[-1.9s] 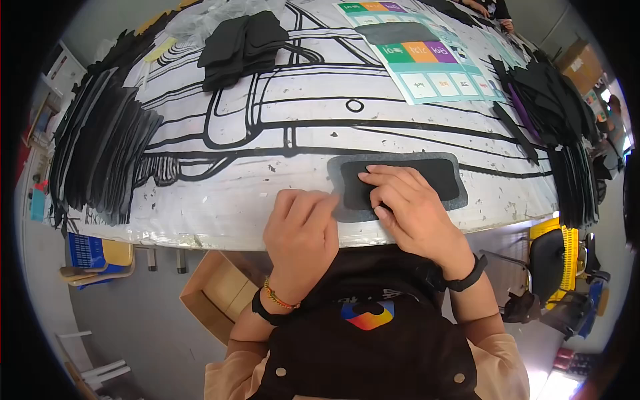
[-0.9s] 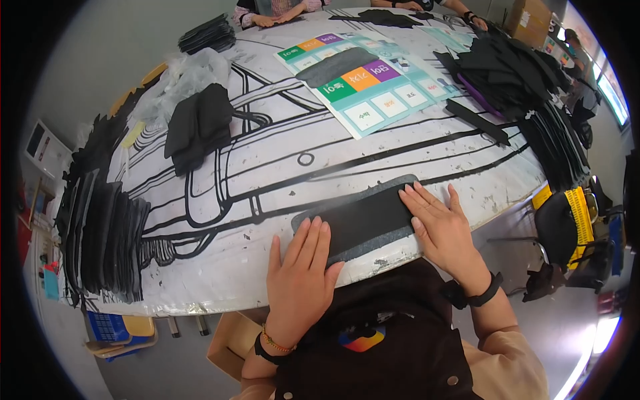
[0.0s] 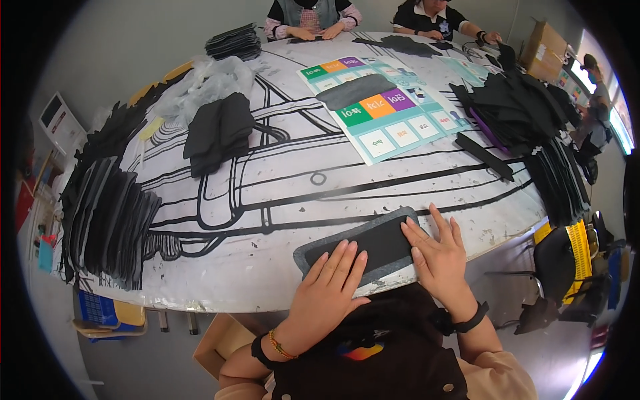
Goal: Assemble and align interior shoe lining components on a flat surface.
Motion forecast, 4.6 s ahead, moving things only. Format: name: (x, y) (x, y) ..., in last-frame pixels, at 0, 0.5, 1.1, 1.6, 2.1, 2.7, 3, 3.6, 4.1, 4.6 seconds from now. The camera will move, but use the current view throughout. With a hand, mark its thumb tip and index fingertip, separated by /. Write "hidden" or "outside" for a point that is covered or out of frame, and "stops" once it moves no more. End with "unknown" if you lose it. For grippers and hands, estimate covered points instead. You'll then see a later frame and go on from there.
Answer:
black and grey layered lining: (362, 250) (308, 259) (74, 189) (76, 186) (77, 186) (71, 179) (78, 188) hidden hidden hidden
left hand: (365, 302)/(359, 255) (235, 286)/(239, 263) (70, 234)/(68, 216) (59, 181)/(52, 177) (84, 192)/(81, 201) (79, 194)/(52, 185) (80, 198)/(76, 195) (162, 159)/(179, 147) (349, 99)/(357, 99) (317, 117)/(317, 115)
right hand: (414, 249)/(405, 227) (430, 245)/(423, 231) (422, 242)/(419, 226) (420, 244)/(417, 230) (419, 246)/(418, 231) (418, 245)/(418, 230) (418, 246)/(418, 230) (396, 254)/(395, 234) (385, 241)/(388, 228) (382, 242)/(387, 233)

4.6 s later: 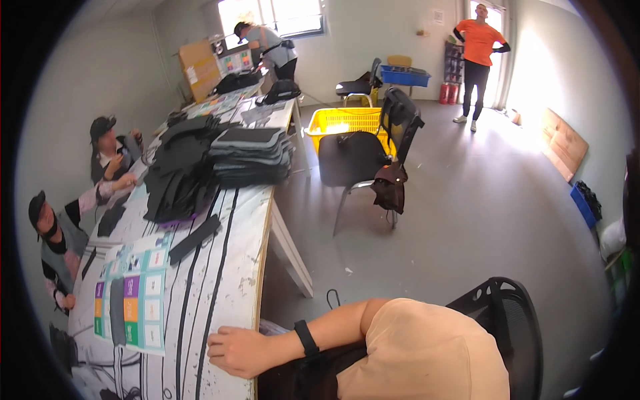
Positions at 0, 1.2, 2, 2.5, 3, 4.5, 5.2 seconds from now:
black and grey layered lining: hidden hidden hidden hidden hidden (220, 183) (337, 165)
stack of layered linings: hidden hidden hidden hidden hidden (235, 266) (348, 199)
right hand: (227, 367)/(222, 359) (229, 353)/(214, 353) unknown

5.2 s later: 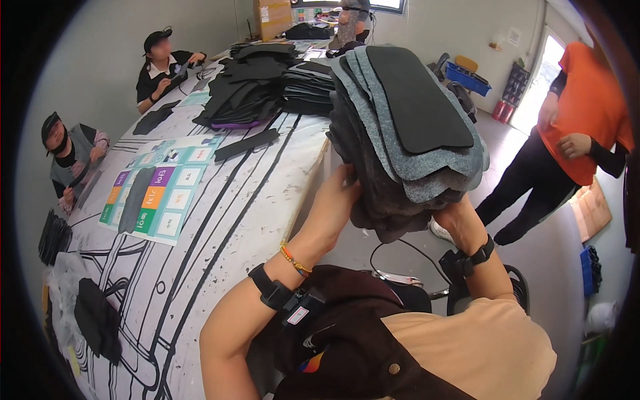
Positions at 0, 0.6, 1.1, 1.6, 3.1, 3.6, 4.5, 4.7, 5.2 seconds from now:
black and grey layered lining: (415, 98) (441, 102) (417, 101) hidden hidden hidden hidden hidden hidden
stack of layered linings: (402, 142) (422, 152) (399, 148) (381, 125) hidden hidden hidden hidden hidden
grey fabric piece: (135, 200) (135, 200) (135, 200) (135, 200) (135, 200) (131, 193) (208, 320) (205, 325) (213, 336)
left hand: (359, 177)/(362, 168) (377, 184)/(380, 173) (378, 184)/(378, 167) (363, 180)/(353, 154) (117, 237)/(110, 238) (113, 236)/(108, 235) (189, 369)/(164, 353) (193, 368)/(168, 355) (201, 378)/(184, 363)
right hand: (441, 152)/(419, 153) (458, 159)/(433, 159) (474, 90)/(455, 85) (362, 175)/(332, 148) (255, 182)/(251, 170) (252, 184)/(247, 172) (256, 182)/(250, 169) (256, 204)/(251, 199) (271, 305)/(265, 306)

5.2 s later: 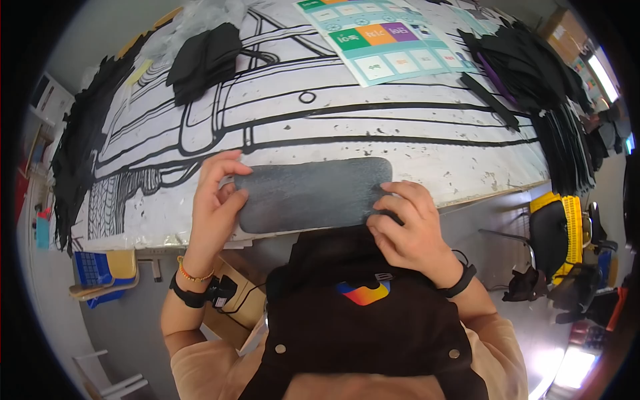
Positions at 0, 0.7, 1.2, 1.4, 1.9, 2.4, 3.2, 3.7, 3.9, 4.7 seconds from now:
grey fabric piece: (314, 195) (329, 190) (338, 193) (340, 193) (344, 184) (346, 179) (336, 182) stops
black lining pad: (489, 101) (489, 101) (489, 101) (489, 101) (489, 101) (489, 101) (493, 89) (336, 210) (327, 210) (339, 179)
left hand: (240, 196)/(245, 172) (246, 188)/(248, 173) (274, 246)/(275, 225) (271, 237)/(272, 225) (277, 231)/(270, 229) (265, 221)/(262, 216) (266, 226)/(264, 222) (321, 277)/(299, 246) (302, 272)/(289, 254) (287, 221)/(288, 208)
right hand: (377, 227)/(375, 222) (402, 217)/(398, 208) (410, 221)/(405, 208) (413, 222)/(408, 208) (395, 223)/(394, 200) (413, 220)/(406, 196) (504, 107)/(500, 93) (380, 205)/(344, 178) (393, 195)/(371, 154) (420, 176)/(406, 164)

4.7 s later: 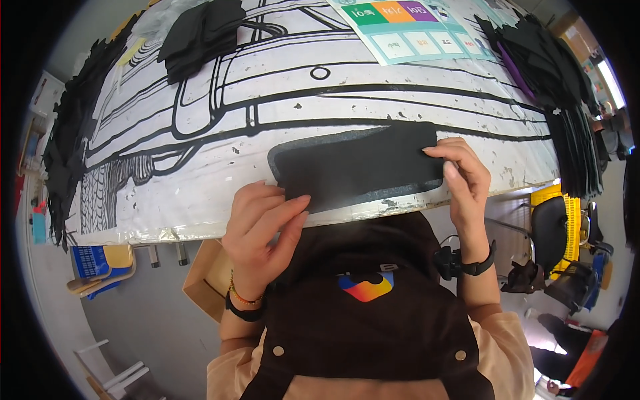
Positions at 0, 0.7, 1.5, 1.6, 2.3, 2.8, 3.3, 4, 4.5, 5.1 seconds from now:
black lining pad: (357, 166) (355, 165) (355, 166) (355, 165) (352, 166) (352, 168) (350, 169) (351, 171) (352, 166) (344, 168)
left hand: (297, 212)/(299, 199) (298, 207)/(304, 195) (296, 210)/(303, 198) (296, 211)/(303, 198) (295, 209)/(302, 196) (299, 206)/(309, 194) (296, 208)/(307, 197) (302, 210)/(302, 199) (299, 210)/(303, 199) (242, 206)/(247, 198)
right hand: (445, 168)/(428, 153) (432, 165)/(426, 153) (429, 167)/(433, 140) (429, 169)/(435, 141) (427, 169)/(429, 135) (432, 170)/(431, 137) (433, 170)/(428, 141) (433, 169)/(427, 143) (461, 154)/(463, 132) (364, 204)/(351, 168)

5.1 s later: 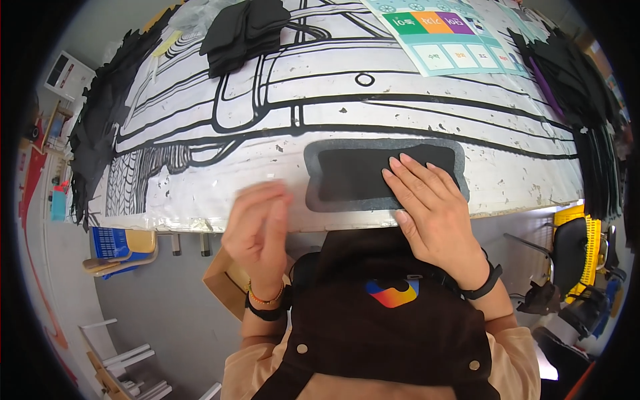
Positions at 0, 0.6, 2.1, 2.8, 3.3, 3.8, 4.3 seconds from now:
grey fabric piece: (386, 175) (389, 170) (187, 139) (184, 142) (186, 139) (187, 135) (191, 130)
black lining pad: (386, 174) (394, 167) (177, 139) (175, 143) (180, 138) (185, 134) (190, 129)
left hand: (283, 203)/(288, 195) (392, 223)/(384, 164) (212, 183)/(187, 156) (211, 178)/(182, 162) unknown
right hand: (401, 211)/(392, 174) (419, 196)/(416, 161) (515, 166)/(512, 155) (514, 164)/(512, 152) (510, 170)/(510, 157) stops

